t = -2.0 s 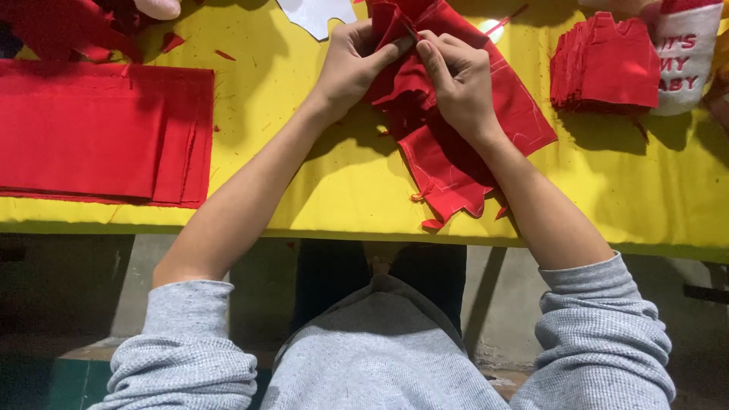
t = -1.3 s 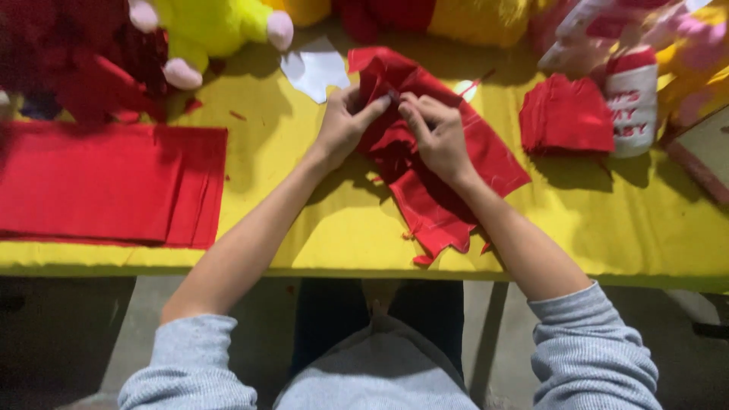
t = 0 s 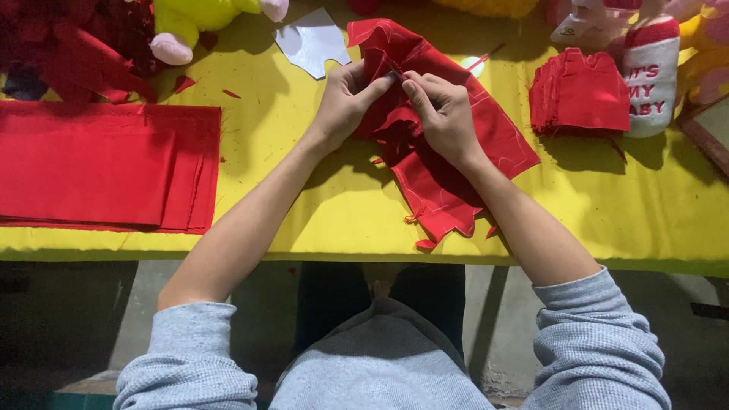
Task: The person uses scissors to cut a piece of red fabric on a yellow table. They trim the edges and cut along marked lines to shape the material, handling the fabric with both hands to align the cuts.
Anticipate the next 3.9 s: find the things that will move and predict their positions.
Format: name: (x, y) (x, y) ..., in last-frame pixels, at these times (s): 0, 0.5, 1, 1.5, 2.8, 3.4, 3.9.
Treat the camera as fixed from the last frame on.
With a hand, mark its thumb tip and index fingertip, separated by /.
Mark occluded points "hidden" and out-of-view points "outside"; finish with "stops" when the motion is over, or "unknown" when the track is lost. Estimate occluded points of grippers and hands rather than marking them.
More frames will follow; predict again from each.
left hand: (393, 77)/(400, 73) (389, 81)/(393, 82) (397, 81)/(400, 76) (398, 77)/(399, 72) (394, 72)/(399, 69) (386, 67)/(388, 57) (400, 79)/(398, 68)
right hand: (406, 84)/(401, 101) (401, 86)/(411, 114) (403, 82)/(404, 112) (406, 86)/(397, 101) (408, 87)/(395, 86) (411, 85)/(400, 97) (409, 85)/(398, 99)

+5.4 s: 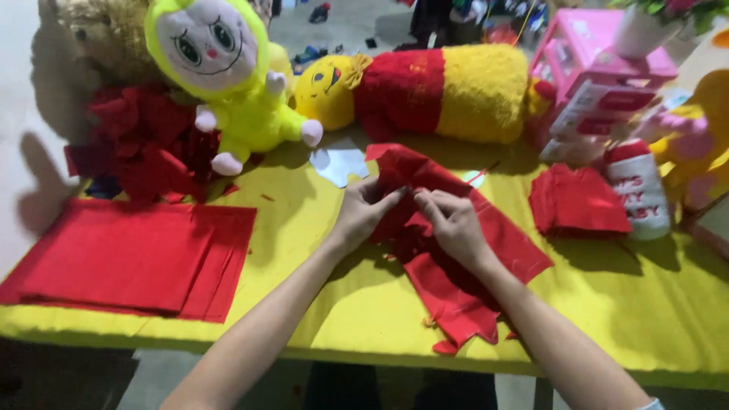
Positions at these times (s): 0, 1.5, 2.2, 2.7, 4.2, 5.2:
right hand: (418, 196)/(415, 215) (418, 196)/(415, 214) (420, 196)/(420, 220) (420, 197)/(416, 217) (421, 198)/(409, 201) (418, 194)/(412, 208)

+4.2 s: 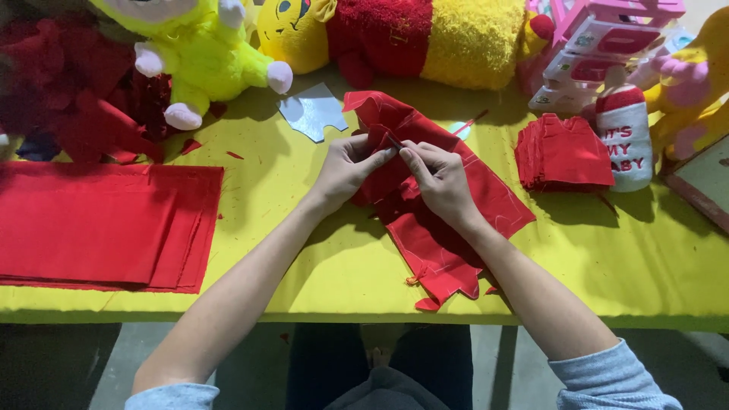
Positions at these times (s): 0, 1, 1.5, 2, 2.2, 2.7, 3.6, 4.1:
right hand: (404, 151)/(390, 155) (401, 148)/(394, 163) (401, 146)/(394, 160) (401, 148)/(392, 163) (402, 148)/(395, 166) (401, 147)/(403, 176) stops

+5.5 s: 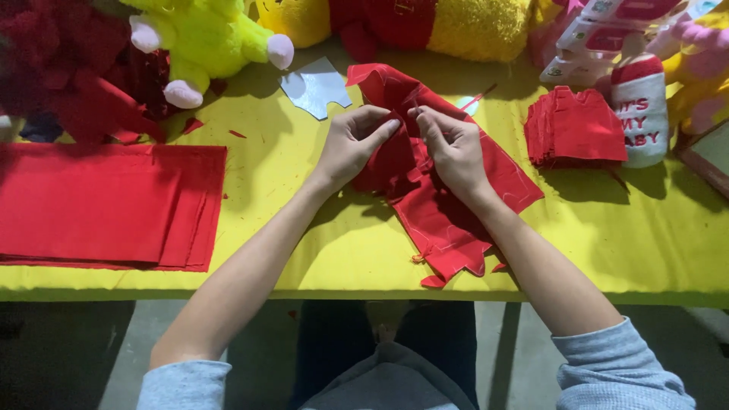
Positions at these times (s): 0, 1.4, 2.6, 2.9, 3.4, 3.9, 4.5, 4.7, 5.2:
small black thread snips: (415, 110) (441, 109) (406, 115) (402, 114) (403, 115) (401, 115) (403, 103) (403, 106) (401, 109)
left hand: (395, 121)/(399, 112) (395, 124)/(396, 109) (393, 114)/(396, 104) stops
right hand: (424, 117)/(410, 115) (428, 115)/(424, 119) (413, 130)/(406, 119) (405, 126)/(397, 114) (405, 125)/(394, 120) (402, 126)/(392, 118) (406, 115)/(398, 106) (405, 118)/(399, 110) (405, 120)/(397, 119)

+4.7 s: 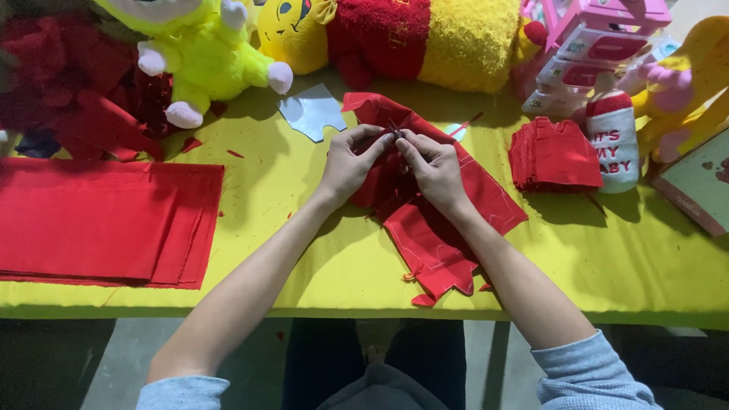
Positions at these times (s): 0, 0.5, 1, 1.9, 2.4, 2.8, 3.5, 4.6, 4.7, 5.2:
small black thread snips: (395, 132) (393, 135) (391, 136) (394, 141) (394, 141) (393, 140) (400, 135) (429, 152) (433, 155) (428, 166)
left hand: (394, 135)/(393, 129) (390, 136)/(392, 132) (391, 136)/(392, 131) (390, 136)/(391, 132) (391, 137)/(393, 133) (391, 138)/(392, 134) (389, 138)/(390, 135) (370, 141)/(378, 134) (364, 137)/(371, 126) (416, 199)/(418, 152)
right hand: (397, 143)/(391, 136) (397, 145)/(389, 143) (395, 147)/(388, 140) (396, 151)/(389, 142) (397, 151)/(389, 141) (399, 152)/(390, 144) (401, 147)/(397, 137) (421, 150)/(417, 147) (415, 155)/(412, 155) (412, 188)/(420, 190)

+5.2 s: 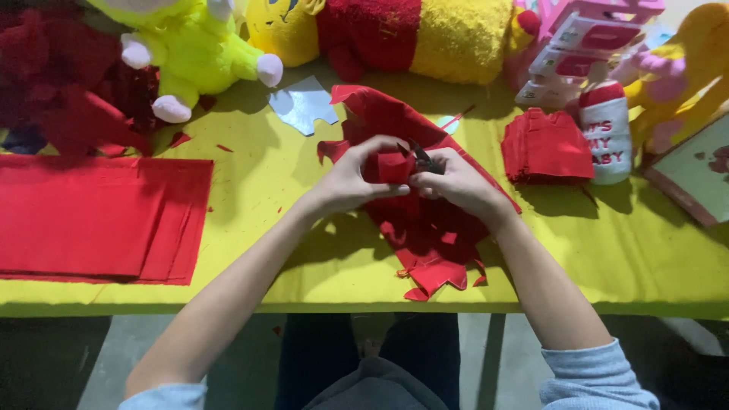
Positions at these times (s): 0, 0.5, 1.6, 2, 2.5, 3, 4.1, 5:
red fabric with chalk outlines: (424, 211) (425, 188) (425, 188) (425, 188) (432, 186) (390, 182) (403, 152) (390, 163)
small black thread snips: (421, 159) (460, 129) (660, 131) (617, 135) (529, 146) (429, 141) (482, 122) (468, 149)
small shirt-shaped red fabric piece: (393, 169) (406, 142) (564, 136) (556, 140) (565, 143) stops
left hand: (409, 192)/(411, 145) (391, 154)/(385, 158) (566, 141)/(567, 111) (560, 163)/(550, 147) (420, 154)/(413, 114) (387, 156)/(384, 105) (348, 109)/(341, 88) (353, 125)/(349, 97)
right hand: (406, 182)/(414, 183) (439, 138)/(445, 139) (613, 136)/(616, 121) (595, 132)/(604, 113) (515, 146)/(511, 128) (425, 146)/(425, 130) (456, 111)/(468, 100) (437, 151)/(441, 133)

